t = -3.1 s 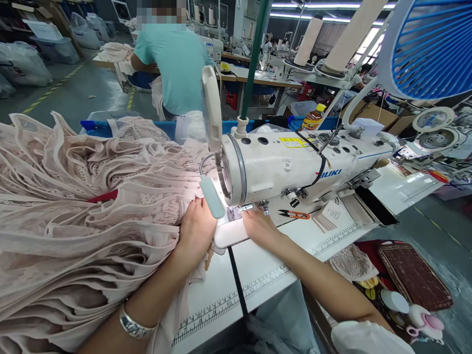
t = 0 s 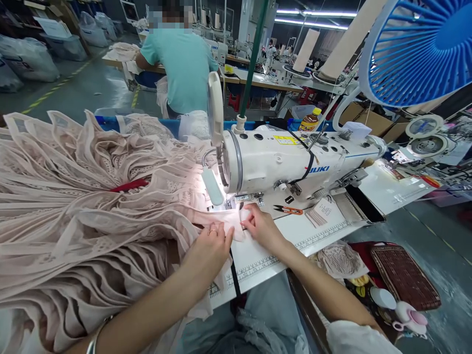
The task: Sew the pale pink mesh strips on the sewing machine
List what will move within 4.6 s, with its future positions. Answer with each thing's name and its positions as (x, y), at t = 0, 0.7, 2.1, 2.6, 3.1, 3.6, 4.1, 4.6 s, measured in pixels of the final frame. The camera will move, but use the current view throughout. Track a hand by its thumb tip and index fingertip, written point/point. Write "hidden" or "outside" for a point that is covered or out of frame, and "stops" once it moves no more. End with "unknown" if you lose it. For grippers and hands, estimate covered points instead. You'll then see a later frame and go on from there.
pale pink mesh strip: (203, 218) (188, 224) (196, 218) (198, 222) (196, 217) (198, 221) (193, 220) (198, 217)
small pale fabric tab: hidden (323, 206) (241, 213) (238, 214) (232, 212) (234, 214) (230, 214) (233, 208)
left hand: (216, 242)/(231, 230) (219, 232)/(221, 238) (218, 230)/(229, 220) (224, 232)/(233, 221) (217, 221)/(227, 213) (225, 233)/(235, 219) (222, 224)/(227, 224) (230, 227)/(236, 216)
right hand: (245, 221)/(245, 213) (327, 203)/(325, 207) (251, 219)/(245, 221) (249, 217)/(244, 219) (237, 211)/(237, 216) (237, 210)/(240, 220) (238, 218)/(231, 215) (245, 212)/(233, 212)

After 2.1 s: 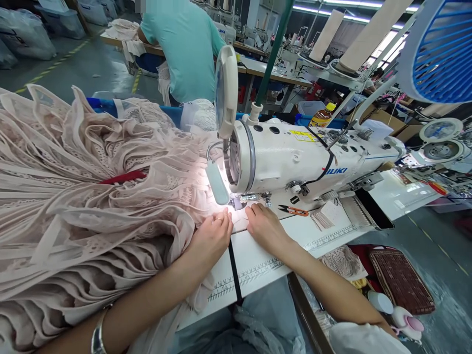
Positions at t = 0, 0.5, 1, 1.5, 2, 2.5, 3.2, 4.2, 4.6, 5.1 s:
pale pink mesh strip: (196, 214) (199, 219) (197, 213) (199, 218) (194, 217) (199, 214) (199, 213) (199, 212) (191, 202) (189, 202)
small pale fabric tab: (244, 211) (241, 212) (234, 210) (237, 213) (233, 212) (236, 205) (236, 204) (236, 205) hidden hidden
left hand: (219, 229)/(231, 218) (226, 231)/(235, 220) (219, 219)/(230, 211) (226, 232)/(237, 217) (224, 223)/(230, 222) (233, 226)/(239, 214) (229, 225)/(237, 213) (229, 220)/(237, 209) (217, 212)/(222, 218) (216, 215)/(228, 211)
right hand: (254, 218)/(247, 220) (252, 216)/(246, 217) (240, 209)/(240, 215) (240, 208)/(243, 218) (242, 217)/(233, 213) (248, 211)/(235, 210) (245, 210)/(234, 211) (247, 209)/(235, 210) (247, 215)/(233, 212) (250, 214)/(234, 209)

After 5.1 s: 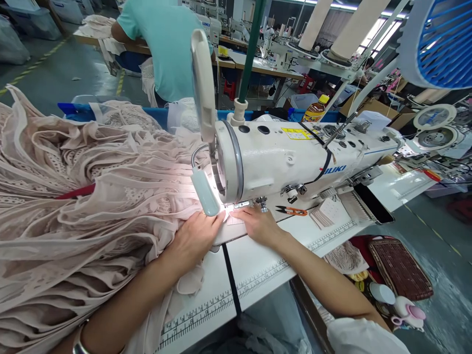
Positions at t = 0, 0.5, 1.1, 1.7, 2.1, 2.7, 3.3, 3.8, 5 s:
pale pink mesh strip: (180, 211) (179, 214) (180, 214) (180, 214) (179, 212) (179, 212) (180, 210) (179, 210) (172, 219)
left hand: (210, 223)/(223, 218) (214, 222)/(225, 223) (220, 225)/(225, 227) (222, 226)/(224, 231) (217, 226)/(226, 229) (219, 227)/(225, 229) (214, 227)/(225, 226) (217, 221)/(223, 221) (210, 217)/(215, 222)
right hand: (246, 218)/(230, 214) (248, 213)/(233, 216) (248, 215)/(233, 220) (236, 222)/(235, 224) (237, 218)/(236, 224) (243, 225)/(231, 228) (243, 223)/(229, 226) (245, 220)/(228, 219) (245, 213)/(236, 207)

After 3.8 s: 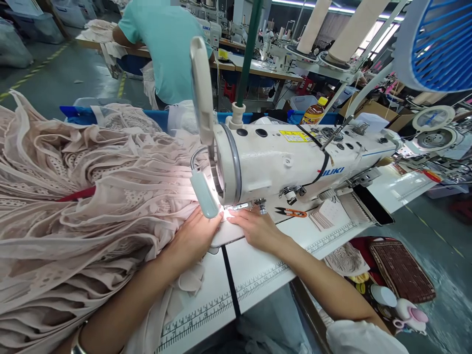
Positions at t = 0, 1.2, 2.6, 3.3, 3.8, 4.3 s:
pale pink mesh strip: (178, 211) (172, 221) (174, 204) (173, 202) (171, 208) (157, 204)
left hand: (216, 223)/(222, 223) (209, 218)/(215, 224) (218, 214)/(219, 219) (217, 215)/(220, 216) (207, 226)/(217, 226) (148, 295)/(163, 296)
right hand: (244, 222)/(227, 221) (245, 215)/(236, 209) (247, 219)/(229, 211) (242, 218)/(229, 211) (248, 214)/(238, 215) (215, 255)/(217, 253)

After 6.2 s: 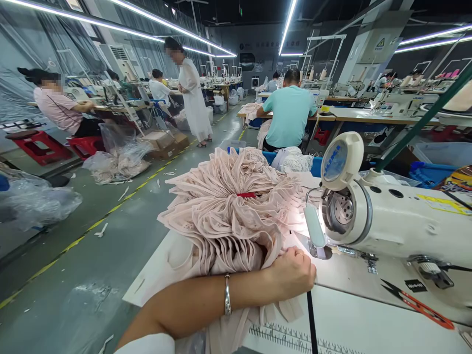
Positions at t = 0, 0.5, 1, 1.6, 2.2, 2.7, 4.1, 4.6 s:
small pale fabric tab: hidden hidden (462, 334) (315, 257) (318, 261) (315, 259) (321, 254) (319, 253)
left hand: (303, 267)/(301, 267) (302, 258)/(301, 258) (305, 269)/(312, 262) (298, 255)/(311, 253) (304, 270)/(317, 263) (306, 263)/(310, 267) (310, 266)/(320, 257) (310, 264)/(319, 255)

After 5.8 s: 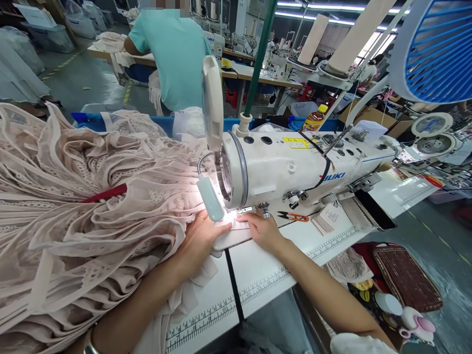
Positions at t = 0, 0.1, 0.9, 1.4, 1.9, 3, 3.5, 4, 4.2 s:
left hand: (225, 223)/(228, 226) (224, 227)/(229, 233) (218, 233)/(227, 233) (215, 233)/(229, 229) (223, 224)/(228, 227) (220, 221)/(228, 223) (226, 223)/(229, 214) stops
right hand: (250, 219)/(235, 221) (250, 220)/(236, 224) (244, 230)/(234, 236) (248, 229)/(232, 232) (249, 227)/(229, 224) (246, 222)/(237, 220) (248, 224)/(236, 222) (248, 222)/(232, 216) (249, 224)/(232, 217)

